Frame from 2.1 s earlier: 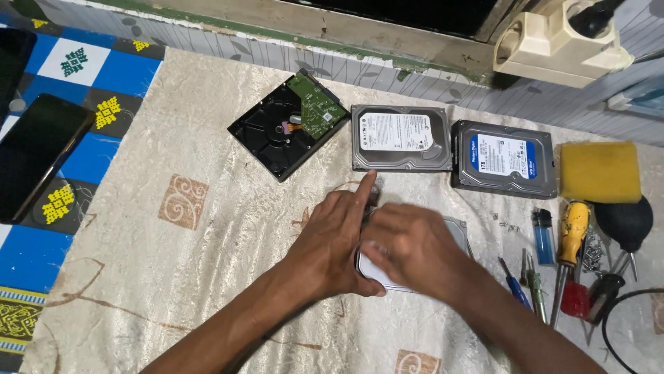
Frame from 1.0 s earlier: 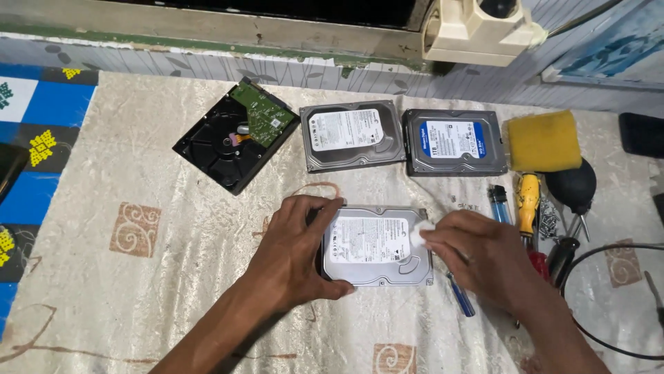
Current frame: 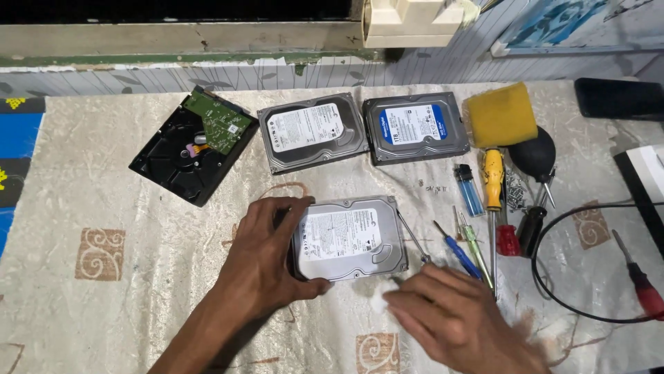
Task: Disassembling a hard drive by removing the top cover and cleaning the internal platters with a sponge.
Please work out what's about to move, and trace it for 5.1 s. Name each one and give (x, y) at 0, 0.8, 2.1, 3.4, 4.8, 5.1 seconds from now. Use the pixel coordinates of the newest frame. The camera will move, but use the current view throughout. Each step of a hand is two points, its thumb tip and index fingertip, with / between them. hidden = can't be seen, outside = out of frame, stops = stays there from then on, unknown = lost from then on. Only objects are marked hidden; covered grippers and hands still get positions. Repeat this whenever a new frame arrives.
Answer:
silver hard drive top cover: (350, 240) (353, 236) (357, 240) (344, 209) (341, 250) (333, 247)
yellow sponge: (501, 115) (501, 115) (463, 193) (524, 209) (355, 216) (342, 206)
crumpled white tissue: (380, 301) (405, 116) stops
left hand: (323, 290)/(308, 199) (337, 291)/(328, 192) (345, 293)/(346, 195) (330, 269)/(329, 162) (311, 224)/(364, 221) (303, 211)/(357, 208)
right hand: (387, 309)/(383, 296) (500, 96)/(492, 77) (480, 192)/(483, 173) (553, 197)/(488, 171) (371, 217)/(350, 199) (372, 207)/(335, 190)

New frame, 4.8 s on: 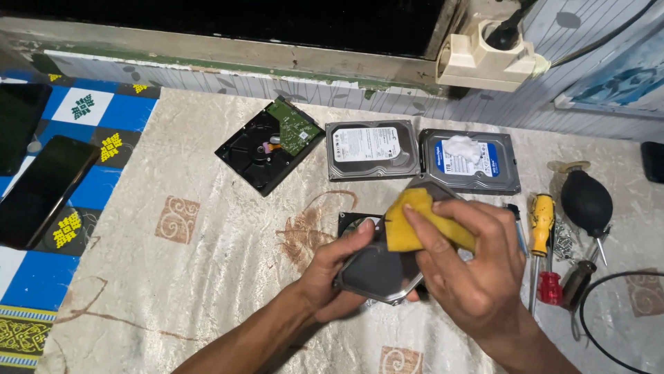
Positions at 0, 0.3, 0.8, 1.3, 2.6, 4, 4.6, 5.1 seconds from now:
silver hard drive top cover: (392, 256) (385, 251) (389, 232) (393, 236) (397, 266) (416, 254) stops
yellow sponge: (420, 221) (409, 212) (509, 225) (442, 250) (448, 231) (515, 249) stops
left hand: (372, 225)/(416, 235) (364, 214)/(411, 221) (348, 199)/(422, 219) (358, 211)/(401, 227) (371, 216)/(432, 248) (365, 246)/(380, 218) (365, 243)/(372, 224) (363, 238)/(369, 226)
right hand: (429, 228)/(414, 208) (429, 221)/(400, 199) (507, 223)/(498, 193) (395, 257)/(390, 246) (414, 231)/(412, 211) (466, 235)/(473, 252) (465, 237)/(473, 255) (463, 238)/(474, 260)

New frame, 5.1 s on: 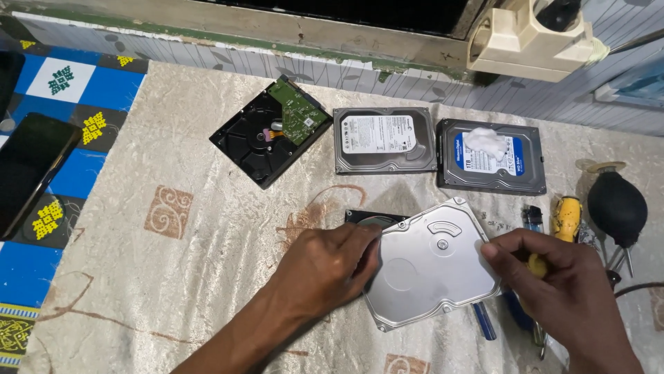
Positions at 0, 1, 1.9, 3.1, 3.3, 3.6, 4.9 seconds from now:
silver hard drive top cover: (431, 263) (424, 270) (416, 275) (412, 285) stops
yellow sponge: (536, 266) (531, 271) (521, 277) (523, 284) (522, 285) stops
left hand: (374, 245)/(381, 232) (383, 246)/(381, 242) (387, 246)/(383, 236) (385, 261)/(388, 244) (384, 260)/(388, 243) (385, 263)/(385, 251) (387, 260)/(385, 253)
right hand: (484, 247)/(494, 271) (478, 257)/(486, 277) (468, 267)/(472, 283) (467, 271)/(477, 294) (467, 272)/(474, 293) (464, 275)/(470, 295) (463, 274)/(465, 288)

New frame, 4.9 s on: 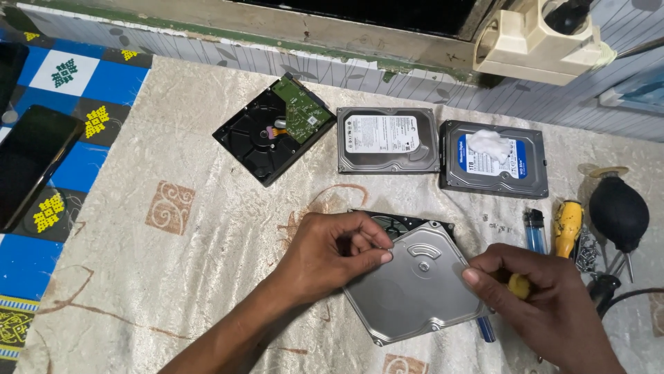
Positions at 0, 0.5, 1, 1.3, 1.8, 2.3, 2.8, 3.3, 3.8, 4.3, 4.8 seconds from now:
silver hard drive top cover: (412, 284) (409, 285) (410, 285) (408, 285) (404, 287) (412, 285) (410, 301) (371, 293) (365, 272) (368, 269) (369, 268)
yellow sponge: (519, 286) (515, 287) (516, 284) (514, 283) (506, 284) (517, 280) (527, 282) (472, 258) (454, 245) (392, 270) (407, 252)
left hand: (390, 260)/(388, 252) (389, 259)/(388, 235) (381, 237)/(390, 234) (386, 250)/(391, 245) (384, 251)/(388, 248) (387, 270)/(397, 260) (353, 198)/(389, 248) (361, 226)/(392, 255) (351, 211)/(406, 243) (342, 205)/(408, 247) (331, 210)/(410, 226)
right hand: (465, 274)/(467, 289) (462, 276)/(464, 291) (464, 273)/(465, 287) (462, 272)/(462, 285) (457, 274)/(459, 288) (465, 271)/(467, 287) (472, 273)/(472, 295) (421, 258)/(429, 250) (445, 268)/(451, 207) (395, 296)/(390, 276) (418, 288)/(422, 236)

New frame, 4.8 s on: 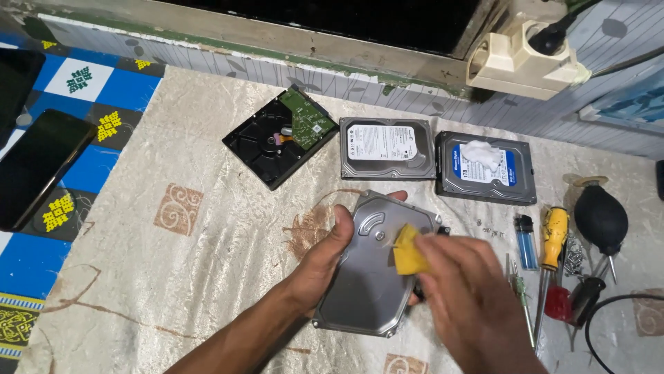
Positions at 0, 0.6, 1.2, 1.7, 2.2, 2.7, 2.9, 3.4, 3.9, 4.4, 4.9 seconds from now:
silver hard drive top cover: (376, 264) (375, 259) (379, 264) (377, 268) (381, 279) (378, 271) (377, 277) (379, 288) (383, 292) (383, 303) (384, 293)
yellow sponge: (410, 250) (352, 269) (340, 309) (389, 276) (367, 260) (432, 262) (417, 253) (401, 240) (401, 247) (395, 246) (424, 272)
left hand: (341, 208)/(413, 225) (337, 202)/(359, 210) (350, 202)/(421, 219) (332, 200)/(363, 204) (330, 200)/(363, 207) (329, 198)/(359, 200) (333, 202)/(360, 197) (348, 205)/(392, 220) (349, 209)/(372, 216) (360, 211)/(398, 271) (341, 205)/(360, 206)
right hand: (420, 285)/(424, 234) (356, 286)/(352, 266) outside/(333, 311) (403, 299)/(390, 269) (372, 292)/(367, 259) (410, 293)/(399, 263) (400, 275)/(378, 251) (382, 274)/(394, 265) (385, 283)/(389, 270) (394, 256)/(379, 251) (433, 318)/(436, 243)

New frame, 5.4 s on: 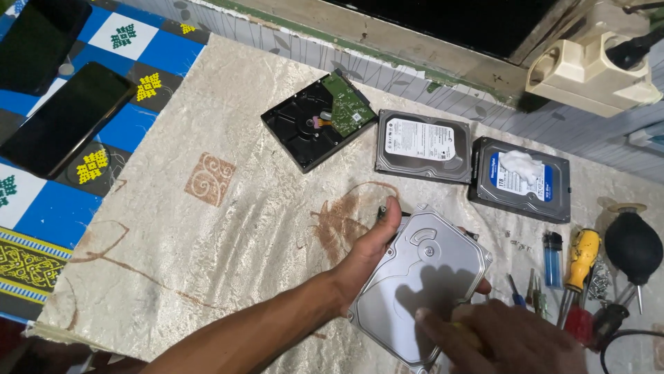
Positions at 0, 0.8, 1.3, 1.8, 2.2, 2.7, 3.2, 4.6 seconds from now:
silver hard drive top cover: (420, 286) (410, 278) (417, 241) (412, 257) (411, 265) (409, 261) (409, 267) (412, 259)
yellow sponge: (464, 335) (444, 290) (412, 290) (384, 307) (381, 319) (415, 319) (393, 333) (440, 336)
left hand: (390, 198)/(396, 204) (383, 192)/(395, 198) (391, 195)/(443, 236) (388, 192)/(425, 258) (395, 198)/(409, 210) (397, 197)/(408, 203) (395, 195)/(409, 201) (397, 188)/(444, 196)
right hand: (450, 315)/(416, 308) (450, 305)/(446, 256) (392, 326)/(385, 283) (388, 323)/(378, 283) outside/(375, 300) (408, 300)/(407, 306) (398, 356)/(375, 316) (445, 338)/(420, 285)

